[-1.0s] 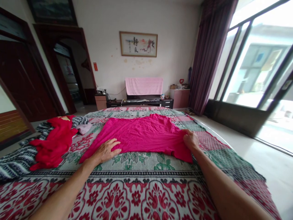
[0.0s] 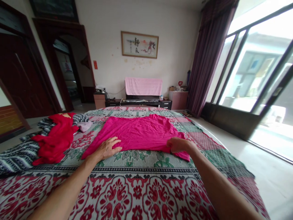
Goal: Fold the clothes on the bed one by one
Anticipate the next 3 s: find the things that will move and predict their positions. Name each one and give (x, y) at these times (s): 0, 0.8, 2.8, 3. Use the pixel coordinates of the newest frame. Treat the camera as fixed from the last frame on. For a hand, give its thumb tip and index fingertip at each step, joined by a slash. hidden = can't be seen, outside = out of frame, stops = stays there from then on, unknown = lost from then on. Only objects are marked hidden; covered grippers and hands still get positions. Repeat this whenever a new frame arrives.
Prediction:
left hand: (120, 148)/(121, 141) (94, 153)/(97, 153) unknown
right hand: (174, 151)/(170, 151) (178, 150)/(177, 153) (176, 128)/(177, 131) (174, 128)/(180, 132)

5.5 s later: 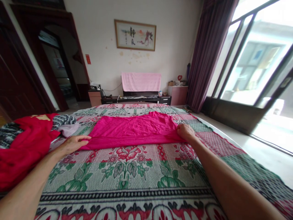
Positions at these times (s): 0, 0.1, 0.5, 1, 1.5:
right hand: (179, 130)/(177, 131) (178, 130)/(177, 131) (177, 124)/(176, 124) (165, 127)/(162, 124) (162, 132)/(160, 130)

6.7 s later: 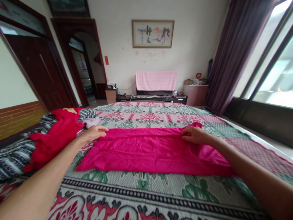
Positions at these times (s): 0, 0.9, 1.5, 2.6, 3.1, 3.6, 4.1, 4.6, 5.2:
bright pink T-shirt: (149, 151) (149, 151) (148, 150) (158, 149) (156, 150) (157, 150) (154, 150) (152, 150) (150, 152)
left hand: (107, 135)/(109, 131) (108, 132)/(105, 133) (107, 127)/(106, 126) (175, 140)/(181, 136) (176, 134)/(181, 135) (174, 136)/(178, 138) (167, 134)/(167, 134) (164, 128)/(163, 130) (174, 127)/(173, 129)
right hand: (182, 138)/(182, 139) (192, 129)/(190, 130) (205, 130)/(205, 129) unknown

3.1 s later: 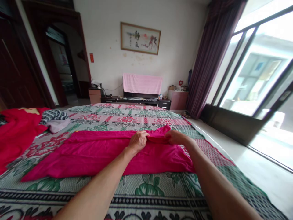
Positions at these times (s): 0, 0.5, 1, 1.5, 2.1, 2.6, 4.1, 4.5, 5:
bright pink T-shirt: (126, 152) (126, 152) (124, 152) (122, 152) (120, 154) stops
left hand: (146, 136)/(151, 137) (144, 138)/(148, 140) (138, 136)/(139, 136) (136, 130)/(136, 133) (146, 129)/(146, 131) (154, 130)/(156, 130) (159, 142)/(161, 143) (156, 131)/(157, 129) (156, 139)/(155, 134)
right hand: (172, 142)/(167, 143) (169, 142)/(164, 141) (166, 133)/(163, 132) (166, 140)/(163, 140) (166, 141)/(162, 142) (175, 133)/(170, 131) (171, 134)/(168, 133) (171, 131)/(170, 128) (164, 136)/(160, 134)

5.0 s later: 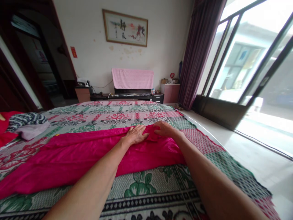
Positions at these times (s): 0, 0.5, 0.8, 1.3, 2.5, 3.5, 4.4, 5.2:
bright pink T-shirt: (109, 155) (109, 154) (110, 152) (104, 154) (103, 155) (102, 154) (105, 152) (107, 153)
left hand: (148, 133)/(147, 128) (149, 135)/(146, 129) (142, 137)/(144, 137) (150, 146)/(151, 145) (154, 133)/(152, 140) (153, 135)/(152, 137) (141, 144)/(148, 137) (156, 146)/(156, 138)

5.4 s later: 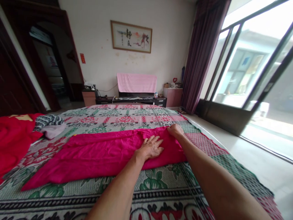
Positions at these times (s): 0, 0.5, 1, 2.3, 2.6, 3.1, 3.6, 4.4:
bright pink T-shirt: (119, 153) (119, 153) (119, 153) (123, 152) stops
left hand: (164, 148)/(163, 140) (147, 134)/(143, 128) (147, 139)/(140, 131) (133, 135)/(137, 132) (133, 136)/(138, 136) (133, 133)/(134, 133) (135, 135)/(132, 131) (79, 145)/(82, 142)
right hand: (168, 128)/(170, 131) (169, 127)/(169, 128) (171, 128)/(170, 127) (152, 137)/(148, 139) (150, 136)/(150, 141) (145, 135)/(141, 133) (143, 133)/(143, 138) (144, 134)/(141, 134)

